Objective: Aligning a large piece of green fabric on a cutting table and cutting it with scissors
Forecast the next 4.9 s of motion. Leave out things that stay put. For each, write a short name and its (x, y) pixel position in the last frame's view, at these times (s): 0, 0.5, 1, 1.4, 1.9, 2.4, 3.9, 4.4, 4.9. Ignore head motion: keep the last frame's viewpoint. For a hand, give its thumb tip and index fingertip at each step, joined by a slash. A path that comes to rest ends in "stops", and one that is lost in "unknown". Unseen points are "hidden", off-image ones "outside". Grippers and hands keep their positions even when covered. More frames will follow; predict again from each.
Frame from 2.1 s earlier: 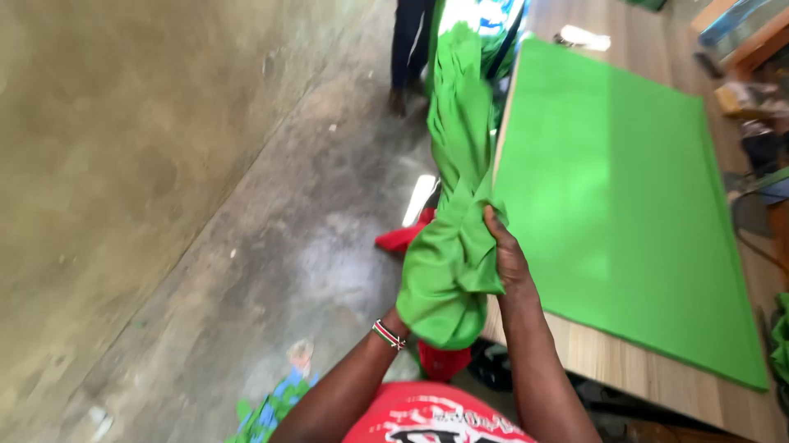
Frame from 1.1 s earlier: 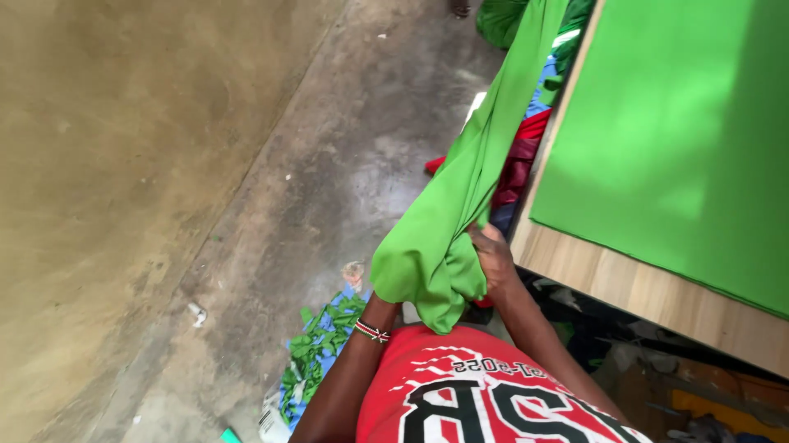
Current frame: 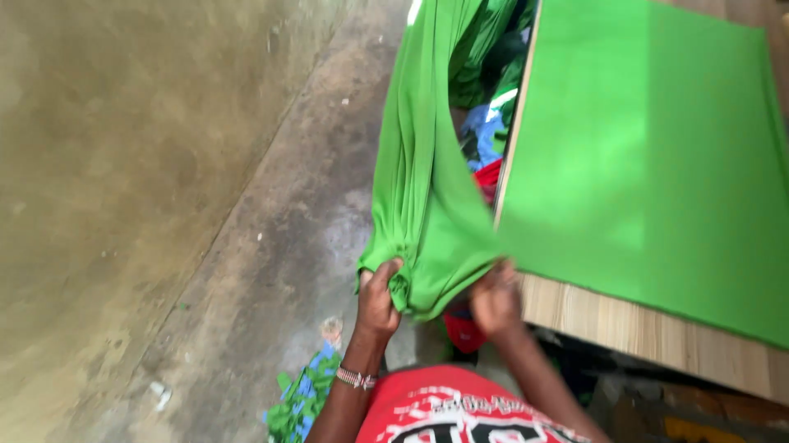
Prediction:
large green fabric sheet: (422, 166) (445, 170) (436, 135) (459, 160) (468, 163) (487, 170) (422, 131) (439, 153) (436, 161)
left hand: (399, 277)/(395, 253) (387, 243)/(388, 241) (433, 223)/(405, 196) (438, 252)/(439, 245) (454, 256)/(451, 240) (389, 274)/(395, 259) (438, 249)/(437, 256) (449, 261)/(444, 273) (438, 267)/(443, 268)
right hand: (507, 255)/(499, 246) (516, 275)/(512, 271) (423, 320)/(427, 332) (455, 309)/(457, 324) (477, 265)/(474, 265) (598, 275)/(592, 276) (447, 267)/(445, 261) (454, 283)/(452, 279) (450, 286)/(449, 278)

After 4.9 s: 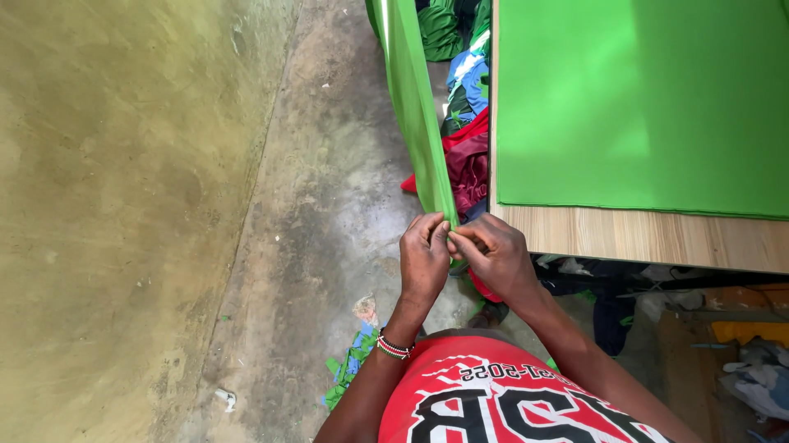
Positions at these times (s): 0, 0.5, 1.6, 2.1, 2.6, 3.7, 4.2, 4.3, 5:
large green fabric sheet: (415, 117) (415, 128) (380, 108) (200, 111) (206, 67) (664, 23) (670, 47) (673, 49) (658, 63)
left hand: (442, 221)/(447, 221) (435, 222)/(444, 222) (365, 105)/(367, 118) unknown
right hand: (456, 236)/(454, 228) (449, 235)/(444, 229) (445, 223)/(437, 227) (412, 284)/(398, 286) (481, 239)/(481, 239) outside outside outside outside

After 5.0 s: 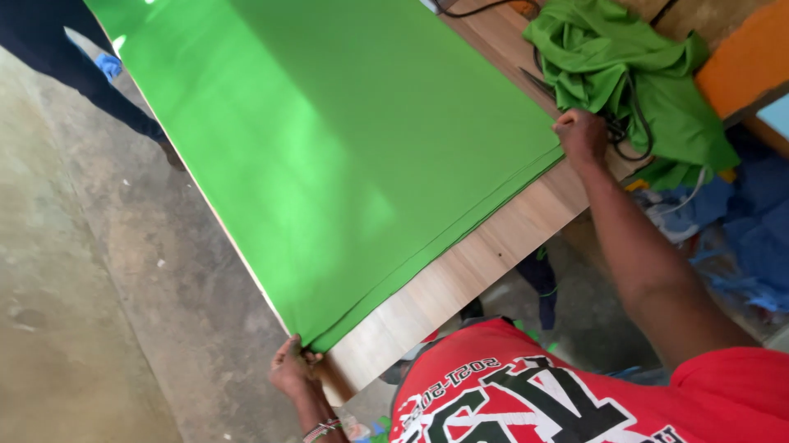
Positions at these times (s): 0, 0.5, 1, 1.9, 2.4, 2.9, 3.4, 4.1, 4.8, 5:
large green fabric sheet: (333, 135) (336, 138) (337, 155) (353, 142) (336, 136) (327, 134) (327, 132) (326, 129) stops
left hand: (294, 339)/(290, 344) (297, 352)/(297, 354) (299, 353)/(300, 357) (286, 351)/(289, 354) (298, 334)/(306, 334) stops
right hand: (551, 129)/(556, 128) (554, 137)/(559, 138) (558, 137)/(564, 137) (560, 180)/(570, 167) (514, 229)/(524, 213) (506, 235)/(507, 222) stops

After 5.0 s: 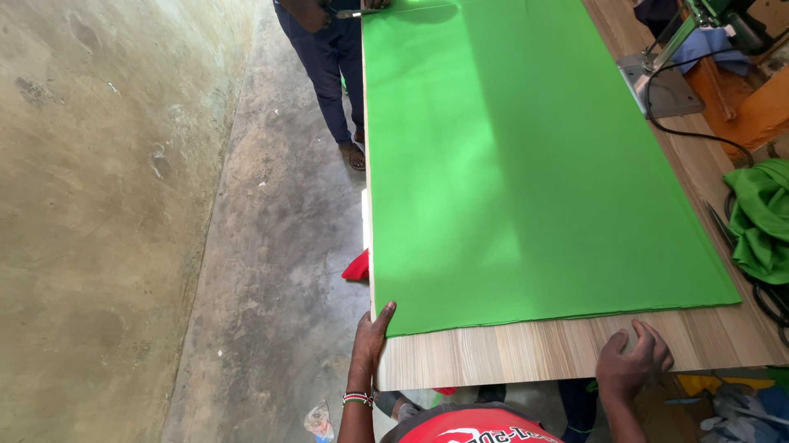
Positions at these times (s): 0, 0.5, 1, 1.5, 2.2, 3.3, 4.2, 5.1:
large green fabric sheet: (521, 154) (521, 155) (522, 155) (522, 155) (520, 154) (521, 156) (524, 163) (501, 174)

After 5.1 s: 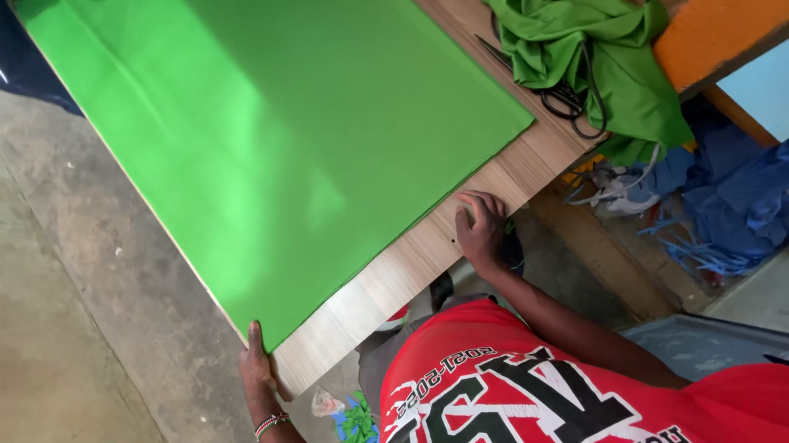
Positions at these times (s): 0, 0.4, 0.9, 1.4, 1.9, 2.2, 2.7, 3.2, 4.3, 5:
large green fabric sheet: (277, 129) (293, 136) (279, 120) (270, 106) (291, 122) (292, 119) (299, 113) (301, 118) stops
left hand: (255, 324)/(265, 337) (255, 323)/(265, 323) (250, 322)/(255, 323) (240, 323)/(250, 353) (246, 326)/(262, 329) (244, 325)/(253, 324) (244, 328)/(258, 321) (244, 331)/(256, 322) (248, 331)/(262, 325) (249, 331)/(264, 324)
right hand: (463, 208)/(458, 199) (464, 170)/(463, 154) (486, 128)/(494, 108) (508, 116)/(506, 113) (520, 124)/(517, 119) stops

